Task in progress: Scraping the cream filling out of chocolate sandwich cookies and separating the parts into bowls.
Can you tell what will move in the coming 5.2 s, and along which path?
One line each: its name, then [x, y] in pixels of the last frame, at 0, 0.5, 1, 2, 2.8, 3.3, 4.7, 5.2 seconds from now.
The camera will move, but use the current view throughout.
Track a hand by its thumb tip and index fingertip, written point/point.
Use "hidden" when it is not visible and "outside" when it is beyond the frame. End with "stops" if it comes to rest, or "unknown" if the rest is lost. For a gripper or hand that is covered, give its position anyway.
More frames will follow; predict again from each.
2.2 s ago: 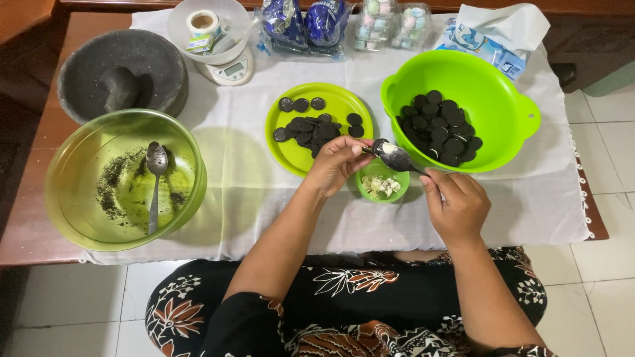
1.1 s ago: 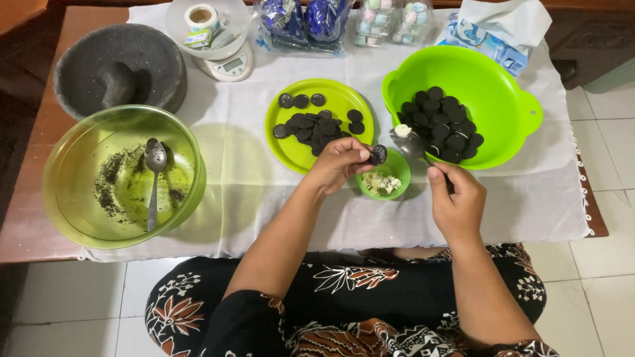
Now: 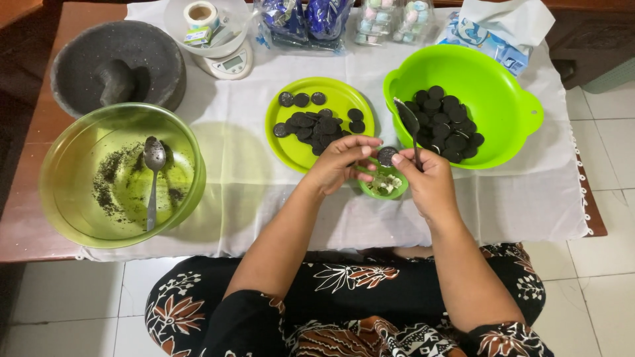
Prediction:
metal spoon: [410, 122] [399, 137] [396, 150] [397, 152] [383, 168] [394, 149] [401, 145] [398, 140]
plain chocolate cookie half: [388, 157] [372, 143] [369, 139] [371, 139] [325, 115] stops
chocolate cookie half with cream: hidden hidden hidden hidden [351, 153] [362, 157] [367, 162] [369, 169]
left hand: [370, 150]/[377, 142] [362, 144]/[360, 142] [357, 143]/[356, 141] [360, 143]/[358, 141] [342, 132]/[359, 126] [348, 161]/[368, 126] [337, 153]/[377, 124] [330, 142]/[382, 126]
right hand: [394, 156]/[397, 154] [420, 161]/[419, 154] [416, 167]/[417, 160] [421, 169]/[422, 163] [404, 186]/[403, 182] [413, 174]/[407, 172] [409, 169]/[401, 166] [407, 168]/[399, 165]

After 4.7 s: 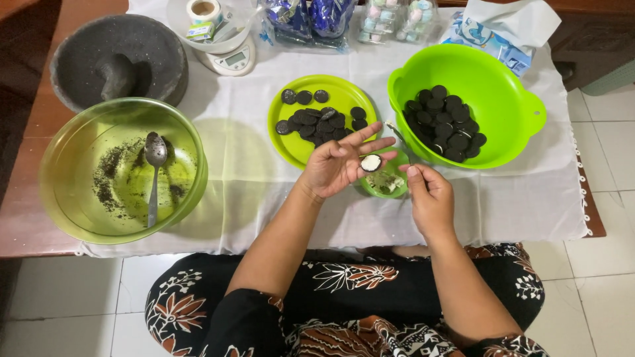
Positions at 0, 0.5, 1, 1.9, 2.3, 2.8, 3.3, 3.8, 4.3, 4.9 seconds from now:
metal spoon: [405, 146] [402, 141] [394, 141] [366, 149] [398, 139] [403, 149] [393, 165] stops
chocolate cookie half with cream: [370, 163] [372, 169] [375, 171] [371, 168] [383, 160] [375, 145] [379, 148] [384, 151] stops
left hand: [341, 153]/[381, 125] [334, 142]/[387, 126] [314, 121]/[384, 129] [293, 122]/[362, 108] [368, 159]/[381, 132] [376, 160]/[371, 133] [382, 163]/[373, 136] [385, 167]/[378, 140] stops
right hand: [412, 170]/[404, 167] [410, 169]/[402, 165] [404, 170]/[399, 168] [362, 187]/[377, 155] [376, 175]/[390, 148] [426, 174]/[406, 168] [411, 195]/[401, 189] stops

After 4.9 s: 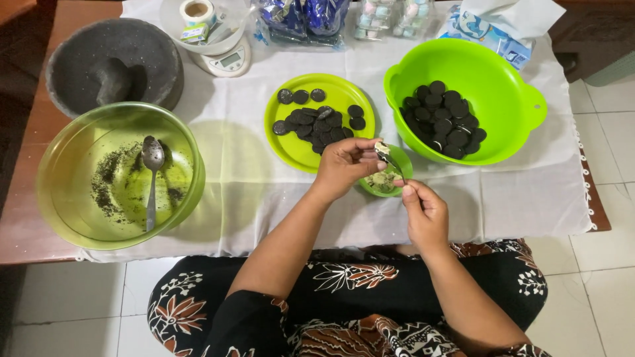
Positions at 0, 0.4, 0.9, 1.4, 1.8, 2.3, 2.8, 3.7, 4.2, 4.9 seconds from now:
metal spoon: [392, 162] [393, 157] [397, 155] [407, 149] [405, 155] [411, 150] [401, 154] [440, 173] [421, 179] [425, 178]
chocolate cookie half with cream: [381, 152] [385, 157] [387, 163] [391, 175] [388, 164] [391, 166] [393, 164] [386, 165] [385, 170] [385, 173]
left hand: [384, 169]/[378, 141] [383, 172]/[377, 147] [382, 179]/[381, 144] [387, 190]/[391, 145] [390, 181]/[388, 150] [389, 180]/[387, 156] [389, 178]/[387, 157] [388, 177]/[388, 155] [385, 180]/[390, 162] [385, 185]/[392, 166]
right hand: [406, 190]/[396, 185] [408, 185]/[398, 180] [409, 184]/[402, 178] [419, 179]/[411, 173] [416, 183]/[407, 176] [421, 178]/[406, 182] [413, 181]/[402, 183] [455, 203]/[447, 196] [447, 200]/[442, 192] [450, 201]/[448, 193]

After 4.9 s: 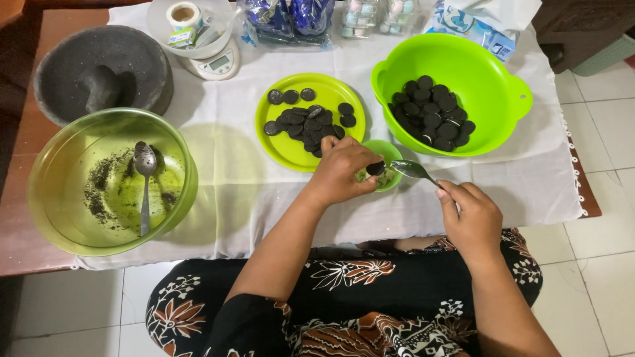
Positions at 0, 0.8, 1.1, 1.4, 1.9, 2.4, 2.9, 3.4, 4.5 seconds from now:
metal spoon: [415, 171] [406, 151] [394, 149] [389, 154] [385, 168] [411, 158] [391, 158] [401, 153] [380, 153]
chocolate cookie half with cream: [375, 168] [378, 150] [382, 155] [382, 155] [379, 156] [375, 149] [374, 144] [373, 140] [370, 138]
left hand: [375, 179]/[381, 160] [379, 165]/[378, 143] [380, 168]/[379, 148] [381, 169]/[377, 150] [376, 168]/[374, 151] [375, 161]/[372, 142] [378, 157]/[370, 136] [374, 156]/[367, 130] [370, 150]/[366, 127]
right hand: [440, 192]/[438, 184] [418, 180]/[403, 182] [405, 177]/[388, 184] [400, 179]/[386, 182] [400, 193]/[391, 195] [423, 188]/[412, 184] [413, 188]/[405, 173] [412, 190]/[403, 176] [390, 189]/[384, 175]

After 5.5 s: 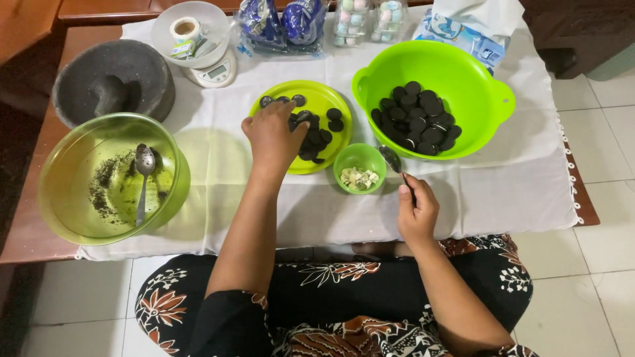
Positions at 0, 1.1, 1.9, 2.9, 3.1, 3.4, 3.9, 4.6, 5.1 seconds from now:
metal spoon: [393, 161] [405, 168] [354, 129] [360, 141] [350, 150] [354, 149] [355, 149] [352, 151] [418, 123]
chocolate cookie half with partial cream: hidden hidden hidden [363, 173] [357, 177] [363, 171] [363, 172] [363, 173] [378, 162]
left hand: [307, 124]/[297, 105] [402, 115]/[405, 106] [340, 148]/[341, 134] [341, 154]/[333, 126] [343, 154]/[334, 127] [349, 159]/[339, 132] [348, 158]/[340, 132] [350, 163]/[345, 138] [334, 139]/[317, 110]
right hand: [403, 185]/[400, 175] [416, 191]/[412, 183] [354, 159]/[355, 147] [372, 172]/[371, 173] [364, 175]/[365, 181] [369, 167]/[375, 176] [369, 169]/[375, 175] [370, 170]/[375, 175] [388, 158]/[387, 160]

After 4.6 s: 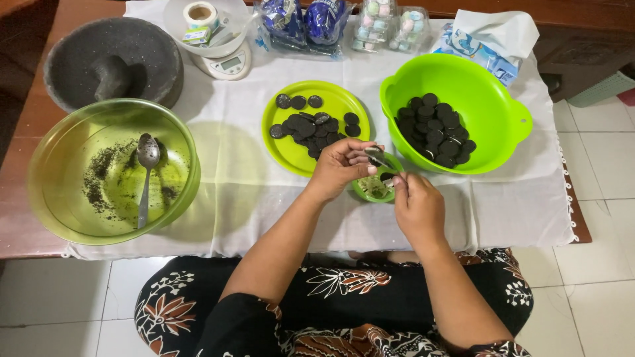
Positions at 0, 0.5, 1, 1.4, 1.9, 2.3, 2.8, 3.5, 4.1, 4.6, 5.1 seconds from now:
metal spoon: [379, 158] [448, 136] [426, 134] [410, 141] [388, 170] [397, 167] [392, 170] [401, 167] [399, 187] [419, 182] [420, 170]
chocolate cookie half with partial cream: [388, 180] [403, 170] [390, 178] [377, 161] [375, 153] [379, 156] [377, 156] [391, 174] [389, 173] [388, 173] hidden
left hand: [375, 170]/[371, 144] [361, 143]/[351, 113] [386, 187]/[393, 166] [377, 174]/[376, 148] [378, 165]/[371, 141] [382, 170]/[375, 146] [381, 169]/[373, 144] [387, 187]/[390, 166] [385, 184]/[388, 163] [390, 184]/[389, 166] [356, 141]/[351, 129]
right hand: [396, 178]/[399, 184] [413, 168]/[411, 170] [398, 172]/[398, 175] [422, 176]/[409, 168] [408, 208]/[401, 193] [409, 203]/[404, 186] [408, 207]/[402, 190] [413, 199]/[402, 190] [419, 219]/[409, 208] [438, 212]/[430, 200] [427, 198]/[426, 187]

